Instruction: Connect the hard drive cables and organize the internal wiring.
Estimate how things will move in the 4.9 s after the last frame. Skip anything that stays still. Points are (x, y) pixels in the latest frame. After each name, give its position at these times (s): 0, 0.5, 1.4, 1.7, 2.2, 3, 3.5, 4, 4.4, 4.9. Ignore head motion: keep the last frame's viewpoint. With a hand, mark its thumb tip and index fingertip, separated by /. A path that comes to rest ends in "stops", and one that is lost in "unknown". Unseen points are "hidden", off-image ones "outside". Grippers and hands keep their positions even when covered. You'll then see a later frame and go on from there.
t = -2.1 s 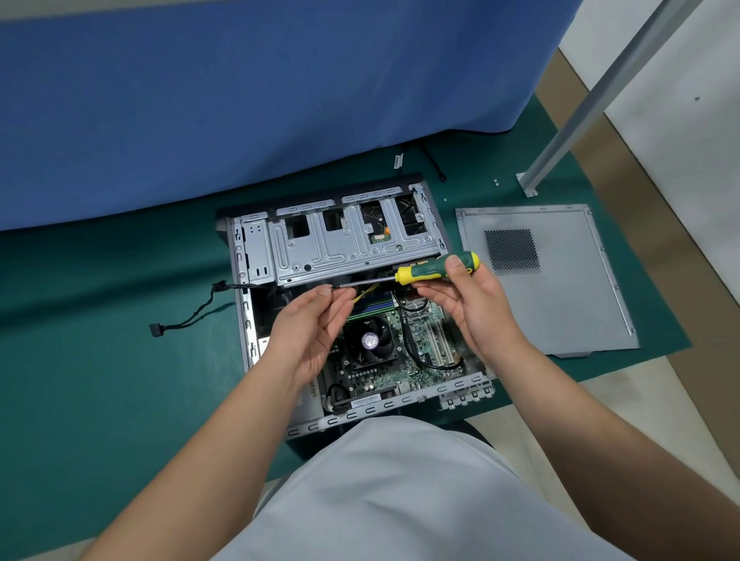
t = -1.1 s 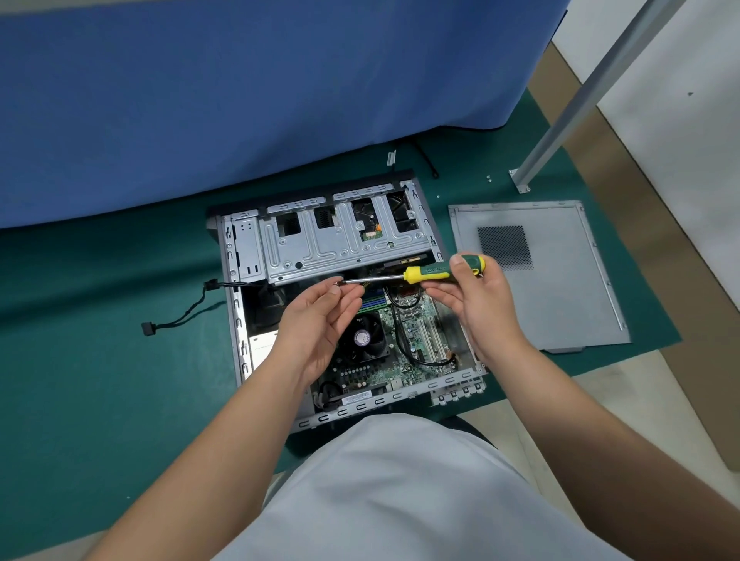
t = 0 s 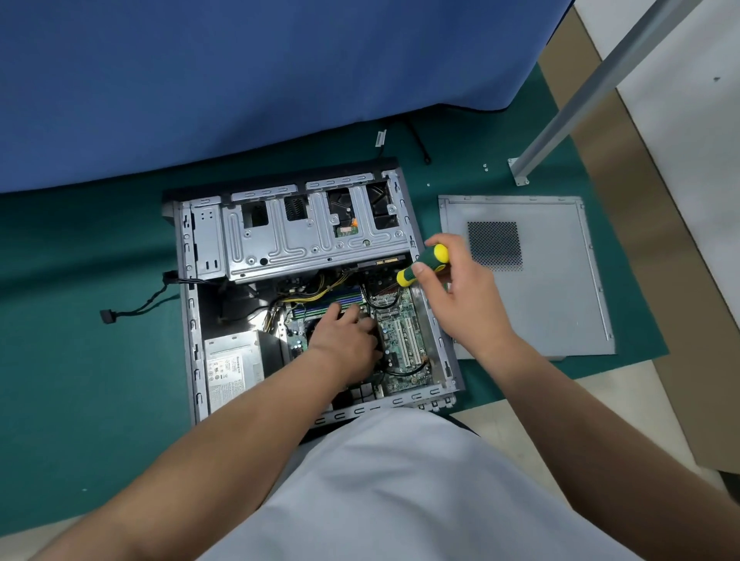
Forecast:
green and yellow screwdriver: (408, 276) (395, 280) (387, 282) (388, 282) (379, 278) (383, 271) (378, 276) (379, 279) stops
left hand: (378, 348)/(370, 338) (376, 347)/(370, 331) (375, 346)/(369, 331) (376, 345)/(369, 331) (349, 289)/(357, 285) (387, 287)/(383, 269) (375, 284)/(372, 266) (369, 276)/(367, 249) (281, 284)/(282, 255) (274, 285)/(280, 256)
right hand: (418, 264)/(428, 246) (399, 273)/(406, 255) (388, 278)/(392, 258) (388, 279)/(387, 259) (370, 266)/(383, 247) (358, 272)/(390, 248) (350, 250)/(406, 260) (372, 255)/(382, 238) (383, 268)/(373, 244) (363, 292)/(377, 267)

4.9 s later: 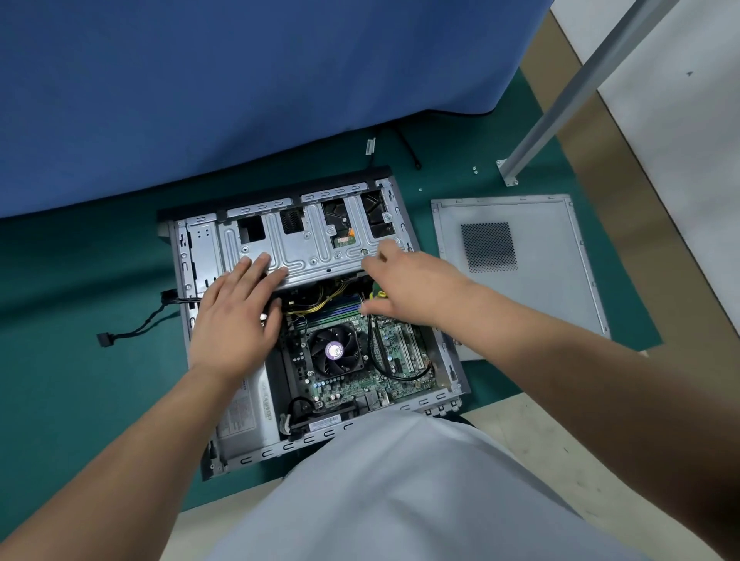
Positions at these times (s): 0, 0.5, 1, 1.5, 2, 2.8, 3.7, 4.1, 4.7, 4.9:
green and yellow screwdriver: (379, 293) (377, 297) (380, 300) (388, 289) (384, 288) (390, 288) (407, 290) (427, 276) (443, 242) (462, 196)
left hand: (274, 301)/(278, 270) (270, 299)/(277, 270) (270, 301)/(278, 271) (269, 301)/(276, 270) (268, 302)/(277, 270) (271, 302)/(278, 269) (387, 270)/(396, 276) (377, 306)/(380, 304) (395, 311)/(391, 298) (381, 252)/(388, 243)
right hand: (364, 302)/(375, 276) (378, 299)/(375, 279) (370, 284)/(385, 279) (375, 288)/(387, 265) (388, 280)/(389, 254) (396, 280)/(396, 258) (404, 310)/(407, 300) (416, 287)/(418, 291) (436, 252)/(434, 253) (444, 208)/(448, 214)

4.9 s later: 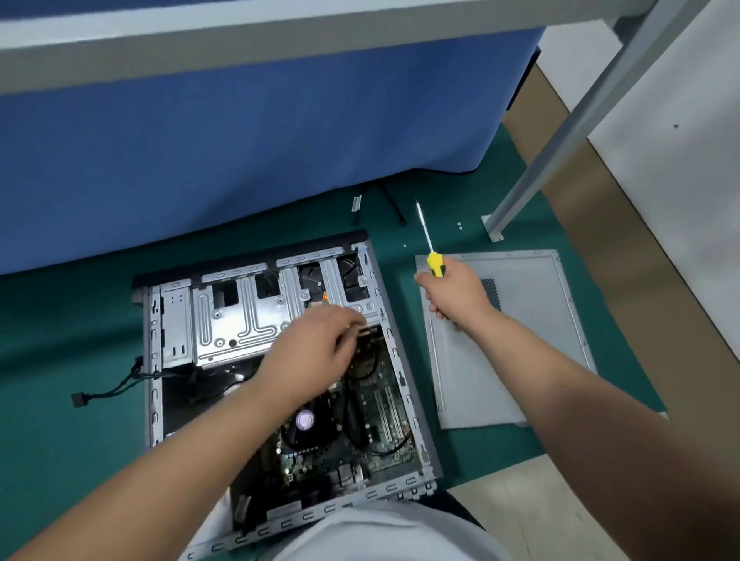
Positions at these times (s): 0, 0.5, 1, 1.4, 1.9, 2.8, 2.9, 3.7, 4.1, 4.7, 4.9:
green and yellow screwdriver: (436, 261) (424, 236) (410, 239) (412, 245) (348, 321) (296, 325) (297, 309) stops
small silver screw: (405, 245) (405, 245) (383, 270) (360, 296) (322, 339) hidden hidden (279, 364) (280, 384) (285, 387) (275, 379)
left hand: (349, 323)/(359, 310) (308, 281)/(308, 250) (305, 281)/(307, 251) (307, 281)/(309, 253) (305, 352)/(311, 345) (246, 392)/(242, 393) (245, 389)/(238, 390) (260, 388)/(268, 379) (263, 408)/(275, 404) (223, 405)/(230, 402) (197, 398)/(198, 363)
right hand: (420, 271)/(425, 276) (414, 242)/(418, 248) (409, 247)/(408, 248) (396, 258)/(393, 257) (312, 349)/(322, 337) (286, 337)/(298, 330) (297, 321)/(303, 307) (266, 380)/(262, 378) (270, 408)/(263, 398) (271, 410)/(265, 409) (264, 394)/(260, 396)

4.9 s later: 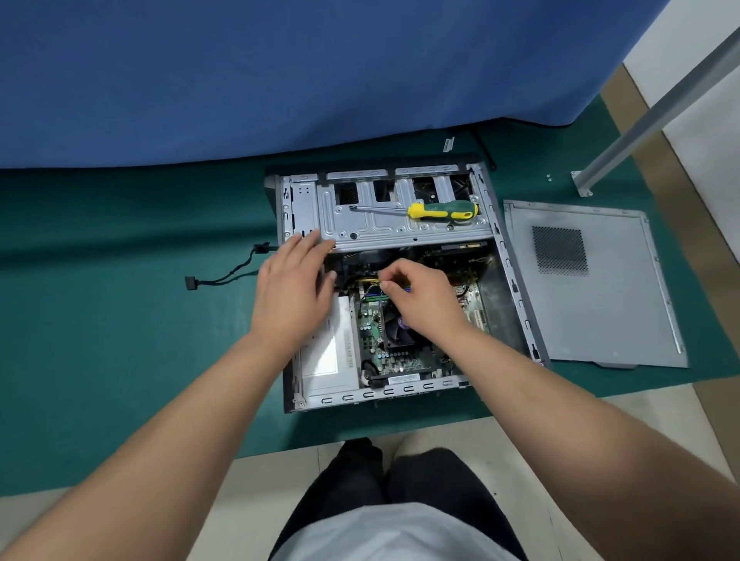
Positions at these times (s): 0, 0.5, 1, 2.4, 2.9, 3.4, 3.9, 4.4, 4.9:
right hand: (384, 281)/(381, 282) (374, 294)/(375, 294) (367, 270)/(369, 272) (348, 255)/(346, 241) (352, 257)/(350, 246) (352, 258)/(351, 251) (360, 256)/(353, 248) stops

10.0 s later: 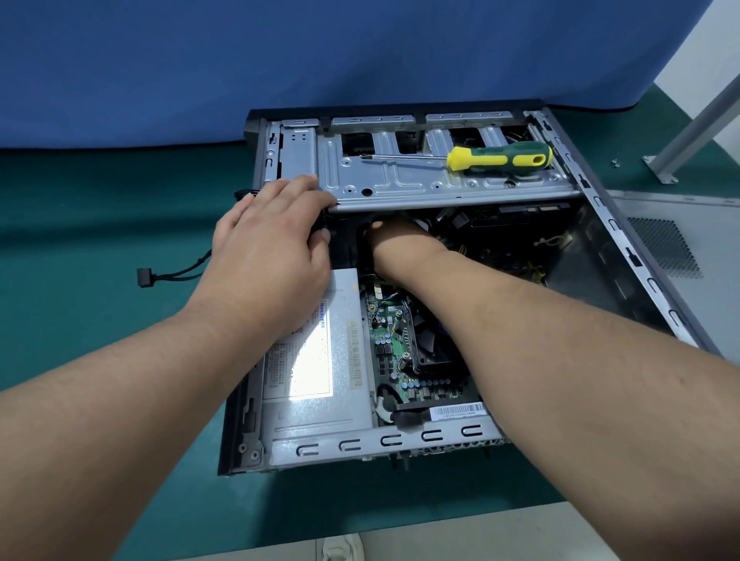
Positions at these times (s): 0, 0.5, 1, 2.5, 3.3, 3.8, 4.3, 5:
green and yellow screwdriver: (458, 158) (458, 158) (460, 161) (402, 223) (394, 231) (391, 231) (383, 232) (373, 225)
right hand: (386, 251)/(370, 240) (371, 263)/(376, 268) (488, 171)/(481, 145) (421, 227)/(424, 183) (412, 231)/(415, 188) (408, 232)/(413, 190) (395, 229)/(398, 181) (368, 202)/(372, 187)

